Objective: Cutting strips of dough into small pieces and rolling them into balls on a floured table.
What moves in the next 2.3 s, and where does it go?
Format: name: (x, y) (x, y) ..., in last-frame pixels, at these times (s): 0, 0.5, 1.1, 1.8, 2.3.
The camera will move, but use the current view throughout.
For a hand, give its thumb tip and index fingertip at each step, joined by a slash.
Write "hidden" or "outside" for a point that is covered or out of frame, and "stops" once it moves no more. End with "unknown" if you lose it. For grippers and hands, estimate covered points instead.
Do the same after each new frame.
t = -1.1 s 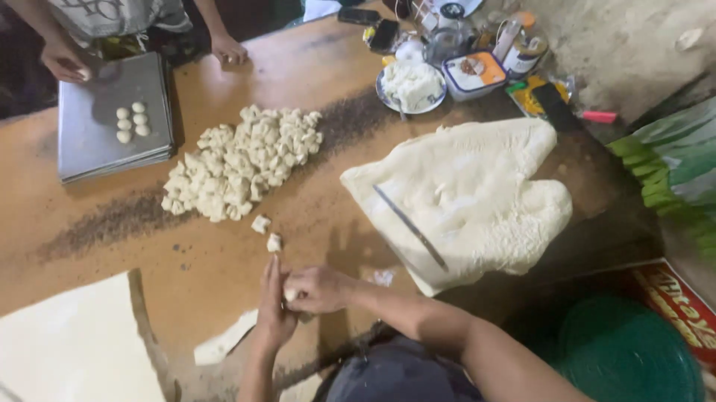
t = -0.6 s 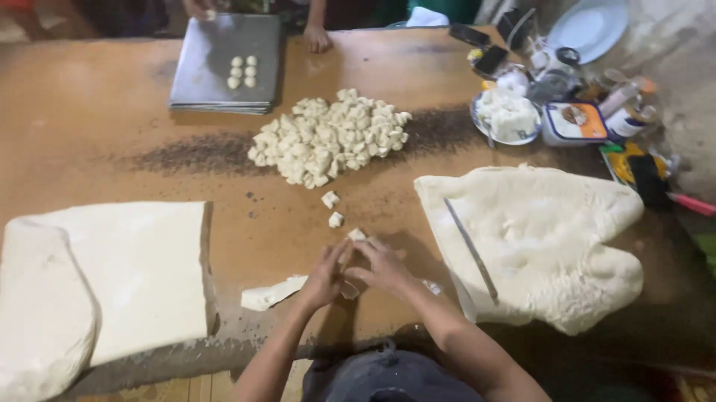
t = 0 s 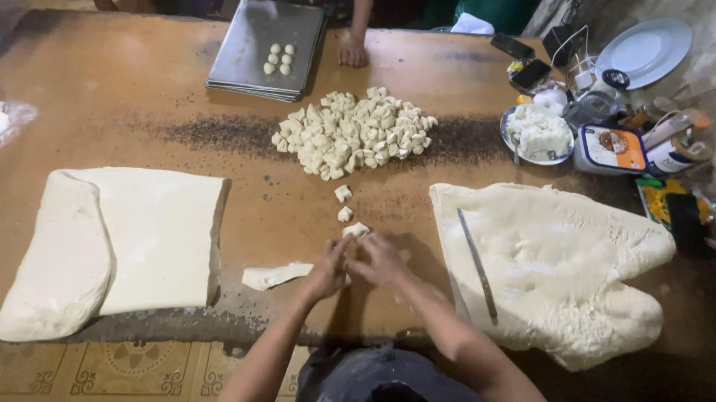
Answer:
long dough strip: (286, 274) (287, 280) (292, 277) (277, 285) (258, 282)
small dough piece: hidden (373, 243) (377, 246) (358, 235) (358, 235)
left hand: (350, 282)/(354, 246) (355, 276)/(352, 260) (361, 279)/(366, 267) (332, 270)/(342, 229) (315, 271)/(327, 242)
right hand: (354, 272)/(359, 255) (356, 261)/(367, 241) (361, 257)/(375, 240) (333, 266)/(337, 253) (324, 263)/(337, 238)

